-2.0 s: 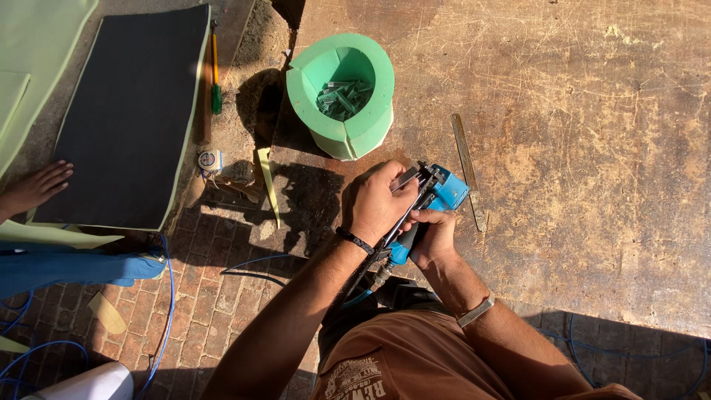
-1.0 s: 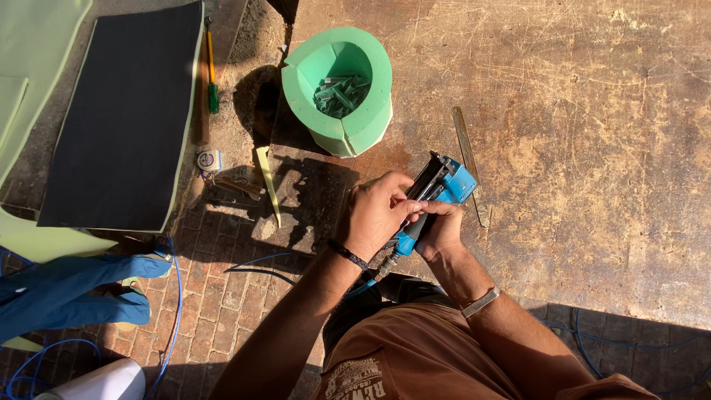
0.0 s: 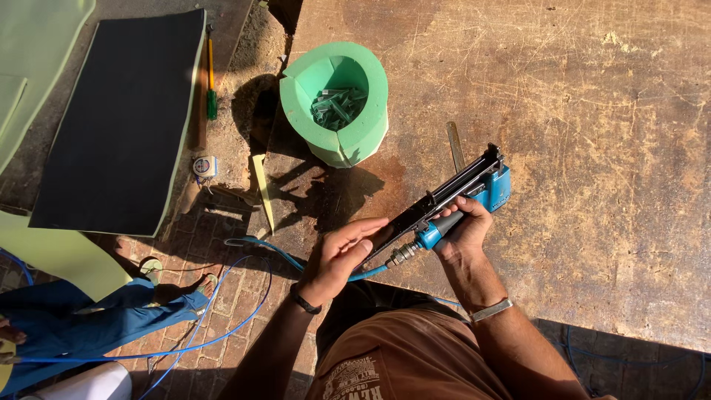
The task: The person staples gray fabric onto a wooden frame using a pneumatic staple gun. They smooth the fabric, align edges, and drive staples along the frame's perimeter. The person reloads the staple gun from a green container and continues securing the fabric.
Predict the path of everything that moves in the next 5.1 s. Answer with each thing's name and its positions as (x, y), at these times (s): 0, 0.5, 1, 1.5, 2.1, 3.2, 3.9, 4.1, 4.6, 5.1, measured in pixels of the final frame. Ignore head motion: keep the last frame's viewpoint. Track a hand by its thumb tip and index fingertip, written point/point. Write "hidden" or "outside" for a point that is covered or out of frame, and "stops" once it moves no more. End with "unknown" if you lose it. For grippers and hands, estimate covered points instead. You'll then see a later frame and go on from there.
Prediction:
blue pneumatic staple gun: (458, 200) (427, 202) (414, 201) (488, 187) (489, 205) (489, 205) hidden hidden hidden hidden
left hand: (371, 244)/(379, 216) (325, 190)/(344, 169) (371, 200)/(386, 236) (310, 265)/(323, 264) (262, 331)/(280, 325) outside outside outside outside outside
right hand: (457, 198)/(459, 204) (421, 204)/(421, 209) (406, 210)/(405, 212) (486, 183)/(485, 184) (445, 241)/(444, 254) (415, 308)/(415, 307) (300, 333)/(296, 322) (278, 375)/(273, 366) outside outside

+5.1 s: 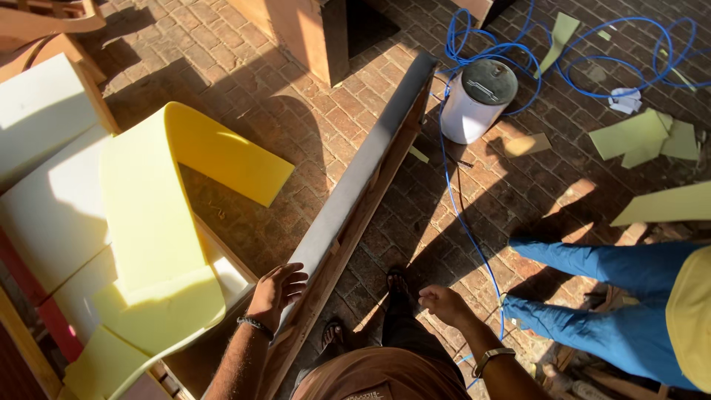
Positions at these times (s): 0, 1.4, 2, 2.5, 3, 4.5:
left hand: (290, 266)/(302, 266) (240, 317)/(251, 311) (253, 280)/(260, 275) (252, 278)/(249, 280) outside (309, 297)/(297, 288)
right hand: (416, 297)/(417, 291) (362, 270)/(358, 265) (378, 274)/(378, 267) (374, 261)/(371, 256) (382, 273)/(382, 266) (413, 220)/(410, 221)

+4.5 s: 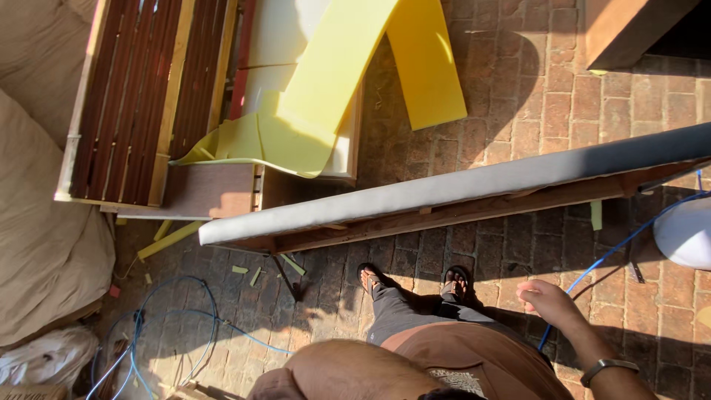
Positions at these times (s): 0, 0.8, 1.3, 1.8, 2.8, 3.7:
left hand: (309, 299)/(312, 278) outside/(258, 372) (125, 369)/(153, 327) (183, 261)/(206, 235) (368, 201)/(374, 195) (438, 198)/(449, 203)
right hand: (513, 288)/(510, 284) (468, 281)/(471, 277) (435, 270)/(438, 266) (417, 275)/(421, 270) (473, 232)/(469, 230) (532, 232)/(526, 233)

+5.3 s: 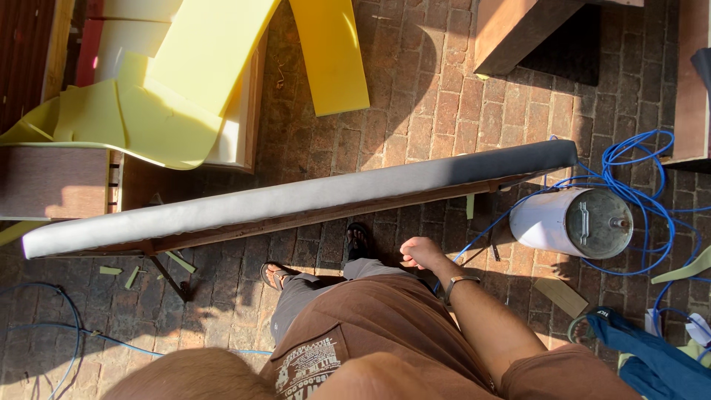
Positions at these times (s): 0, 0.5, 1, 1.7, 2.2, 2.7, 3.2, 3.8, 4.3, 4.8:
wooden frame with gray fabric: (306, 202) (306, 202) (306, 202) (328, 191) (353, 172) (398, 84) (341, 88) (68, 128) (89, 74) outside
left hand: outside (305, 223)/(309, 221) (266, 216)/(267, 216) (258, 186)/(265, 201) (251, 176)/(262, 186) (226, 113)/(238, 113) (125, 206)/(162, 203) (65, 269)/outside outside outside
right hand: (399, 247)/(396, 248) (398, 221)/(396, 224) (392, 183)/(397, 189) (416, 161)/(414, 170) (476, 128)/(474, 133) outside outside/(241, 4) outside (304, 50)/(375, 7) (254, 47)/(263, 44)

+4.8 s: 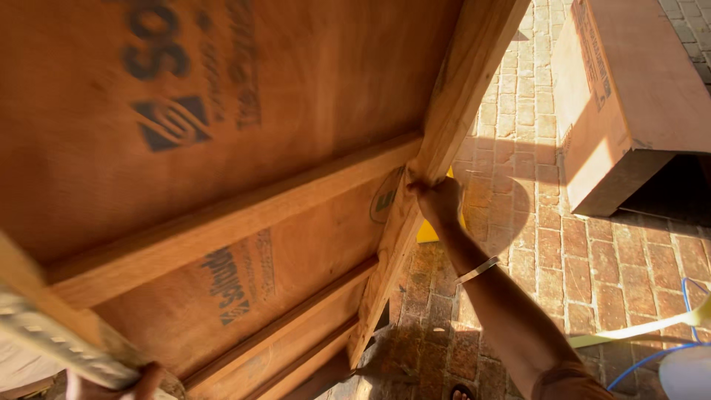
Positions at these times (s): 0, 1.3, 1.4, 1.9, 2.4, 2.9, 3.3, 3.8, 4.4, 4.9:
wooden frame with gray fabric: (267, 200) (380, 245) (386, 248) (373, 241) (345, 291) (316, 334) (297, 335) (304, 342) (310, 337) (309, 332)
left hand: (145, 337)/(105, 321) (381, 340)/(366, 321) (382, 343)/(364, 325) (424, 296)/(412, 273) (269, 323)/(268, 316) (233, 359)/(236, 360) (236, 355)/(239, 355) (240, 357)/(245, 365) (244, 343)/(239, 358) (265, 323)/(237, 327)
right hand: (409, 184)/(413, 183) (500, 196)/(509, 165) (507, 206)/(520, 167) (456, 213)/(467, 189) (399, 244)/(394, 229) (336, 324)/(345, 319) (326, 341)/(327, 333) (314, 354)/(318, 350) (324, 357)/(325, 350) (323, 350)/(320, 345)

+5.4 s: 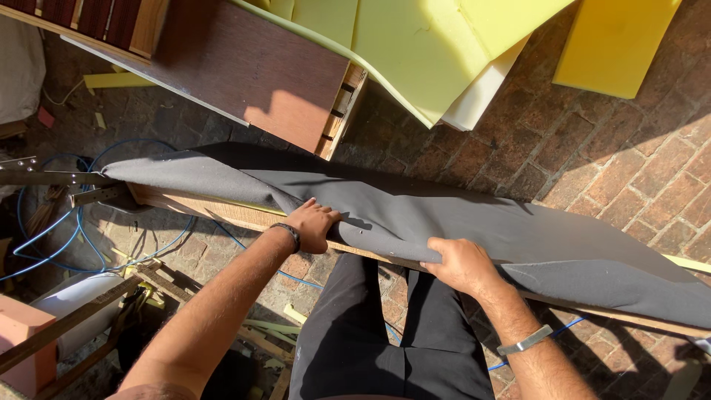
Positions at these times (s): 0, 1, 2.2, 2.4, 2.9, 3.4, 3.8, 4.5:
wooden frame with gray fabric: (394, 228) (398, 223) (430, 215) stops
left hand: (318, 233)/(336, 213) (326, 247)/(334, 243) (354, 247)/(351, 236) (369, 259)/(366, 248) (476, 299)/(479, 279) (437, 350)/(442, 335) outside outside
right hand: (426, 267)/(434, 257) (428, 273)/(419, 265) (441, 268)/(445, 263) (452, 284)/(454, 277) (587, 390)/(588, 377) outside outside outside

